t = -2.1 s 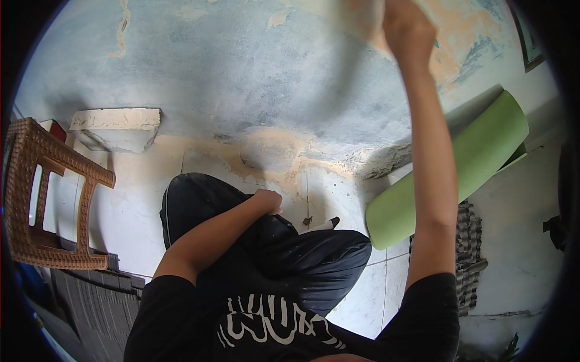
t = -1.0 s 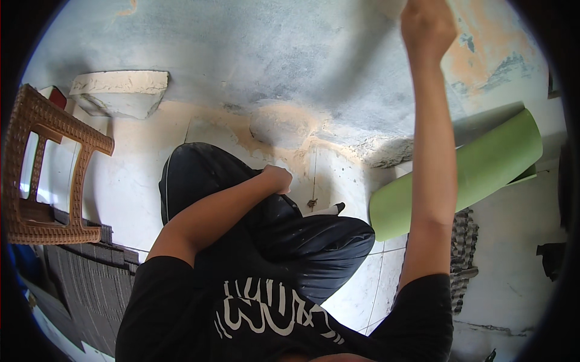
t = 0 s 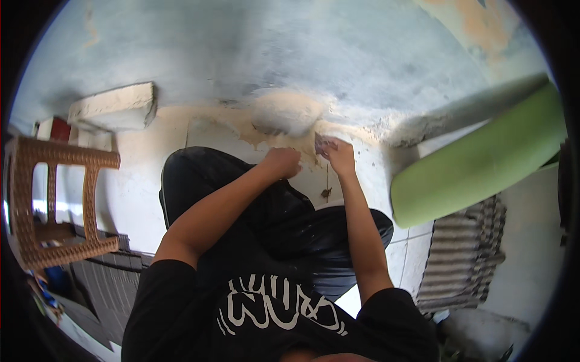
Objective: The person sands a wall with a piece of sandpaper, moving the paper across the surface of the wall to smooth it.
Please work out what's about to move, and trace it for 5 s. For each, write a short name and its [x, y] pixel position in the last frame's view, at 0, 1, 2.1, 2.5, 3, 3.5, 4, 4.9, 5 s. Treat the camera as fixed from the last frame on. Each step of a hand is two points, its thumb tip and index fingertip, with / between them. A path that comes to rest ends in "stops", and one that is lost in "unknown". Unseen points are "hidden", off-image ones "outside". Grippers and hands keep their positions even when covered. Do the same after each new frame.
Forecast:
folded piece of sandpaper: [322, 144] [305, 127] [313, 115] [318, 109] [310, 110] [318, 105] [314, 109] [313, 105] [304, 111]
left hand: [299, 171]/[291, 163] [295, 138]/[292, 140] [292, 169]/[286, 164] [290, 169]/[284, 164] [288, 169]/[280, 164] [284, 170]/[277, 162] [281, 169]/[274, 163] [281, 163]/[276, 158] [276, 160]/[271, 156]
right hand: [322, 144]/[319, 137] [305, 131]/[306, 128] [316, 118]/[316, 111] [322, 115]/[321, 105] [313, 119]/[310, 107] [318, 115]/[318, 104] [314, 107]/[320, 109] [318, 105]/[322, 110] [306, 107]/[312, 111]

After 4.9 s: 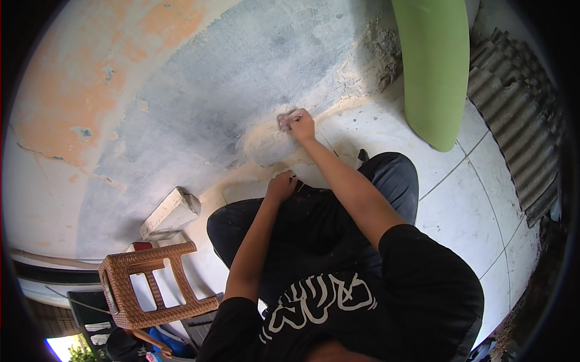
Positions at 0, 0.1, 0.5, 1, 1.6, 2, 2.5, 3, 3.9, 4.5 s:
folded piece of sandpaper: [286, 120] [284, 130] [293, 124] [292, 129] [293, 119] [271, 133] [264, 136] [259, 140] [254, 147] [262, 139]
left hand: [299, 178]/[295, 177] [295, 178]/[292, 178] [297, 171]/[295, 170] [289, 170]/[284, 169] [260, 161]/[255, 162] [238, 158]/[236, 159] [232, 156]/[232, 158] stops
right hand: [289, 118]/[296, 118] [282, 126]/[290, 125] [292, 121]/[298, 120] [293, 123]/[299, 123] [287, 120]/[289, 114] [271, 135]/[270, 131] [264, 137]/[263, 132] [261, 146]/[257, 143] [256, 156]/[251, 155] [263, 148]/[257, 145]

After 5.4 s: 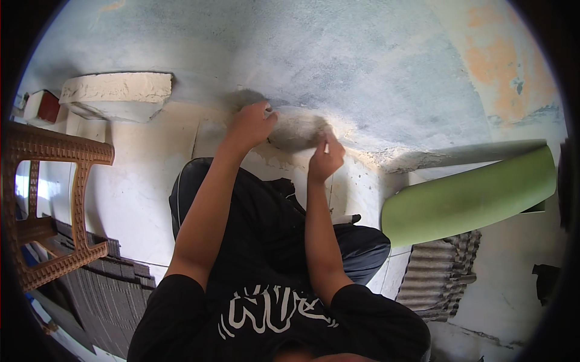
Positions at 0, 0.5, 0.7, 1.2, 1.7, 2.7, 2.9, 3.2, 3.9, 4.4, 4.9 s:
folded piece of sandpaper: [324, 135] [288, 125] [321, 123] [297, 124] [285, 118] [311, 169] [310, 170] [305, 162] [310, 170] hidden hidden
left hand: [276, 113]/[265, 109] [270, 101]/[261, 102] [261, 90]/[257, 96] [264, 90]/[261, 94] [264, 90]/[260, 97] [311, 171]/[310, 157] [303, 173]/[299, 166] [298, 165]/[296, 159] [313, 174]/[316, 167] unknown
right hand: [321, 134]/[320, 129] [284, 133]/[282, 129] [316, 130]/[313, 123] [292, 131]/[288, 126] [280, 127]/[277, 124] [311, 169]/[312, 167] [309, 167]/[310, 165] [303, 169]/[308, 164] [323, 171]/[330, 158] [346, 165]/[348, 161] [339, 170]/[341, 163]

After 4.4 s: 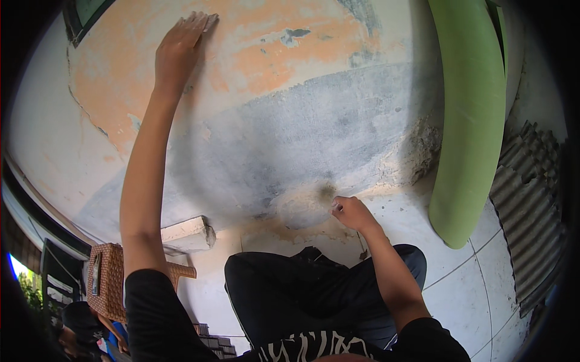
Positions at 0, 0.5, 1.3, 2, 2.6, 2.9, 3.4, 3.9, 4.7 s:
folded piece of sandpaper: [208, 22] [226, 30] [229, 33] [275, 111] [288, 116] [290, 148] [285, 90] [308, 132] [317, 105]
left hand: [201, 33]/[212, 15] [221, 44]/[231, 28] [226, 46]/[240, 33] [265, 120]/[284, 111] [284, 126]/[300, 118] [282, 155]/[299, 148] [277, 101]/[296, 91] [299, 138]/[315, 132] [315, 120]/[330, 112]
right hand: [334, 211]/[337, 206] [334, 217]/[336, 211] [331, 227]/[334, 220] [326, 235]/[327, 227] [322, 244]/[323, 235] [323, 241]/[324, 233] [315, 249]/[320, 241] [319, 245]/[323, 237] [320, 247]/[323, 235]

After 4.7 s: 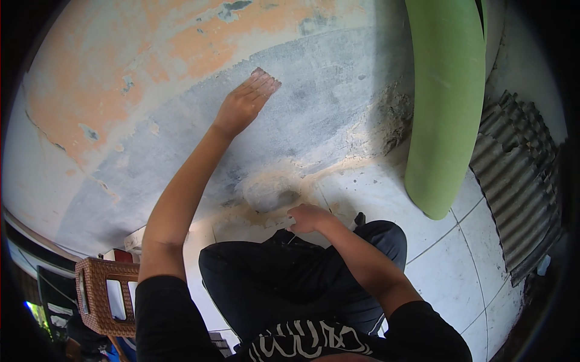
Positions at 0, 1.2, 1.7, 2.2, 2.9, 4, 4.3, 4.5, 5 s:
folded piece of sandpaper: [266, 81] [262, 97] [238, 34] [273, 111] [254, 60] [281, 218] [282, 214] [282, 215] [275, 214]
left hand: [265, 97]/[280, 87] [254, 105]/[273, 98] [231, 47]/[252, 36] [257, 123]/[276, 115] [241, 74]/[265, 66] [276, 212]/[285, 210] [277, 213]/[281, 210] [274, 211]/[278, 209] [271, 211]/[275, 209]
right hand: [290, 230]/[291, 217] [290, 228]/[295, 219] [289, 231]/[293, 220] [290, 227]/[295, 218] [289, 233]/[293, 224] [279, 221]/[280, 209] [282, 216]/[282, 205] [288, 210]/[283, 200] [280, 215]/[272, 210]

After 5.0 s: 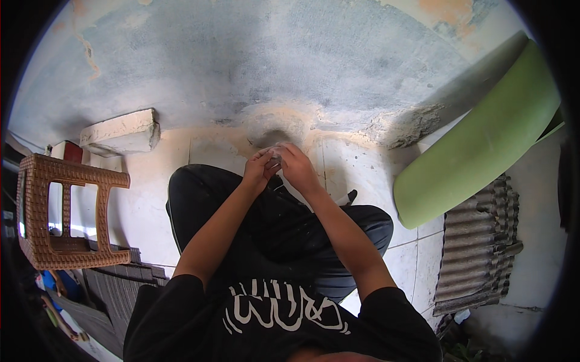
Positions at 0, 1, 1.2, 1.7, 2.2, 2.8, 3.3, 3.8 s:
folded piece of sandpaper: [275, 156] [269, 151] [271, 148] [272, 146] [273, 149] [290, 160] [290, 163] [285, 159]
left hand: [270, 150]/[274, 149] [263, 140]/[269, 142] [266, 142]/[275, 143] [266, 145]/[272, 138] [263, 144]/[267, 135] [287, 163]/[284, 159] [288, 166]/[285, 162] [284, 157]/[282, 151]
right hand: [283, 159]/[278, 151] [271, 175]/[263, 165] [274, 171]/[267, 155] [278, 175]/[268, 150] [287, 161]/[273, 150] [297, 163]/[288, 159] [287, 173]/[288, 171] [286, 167]/[280, 165]

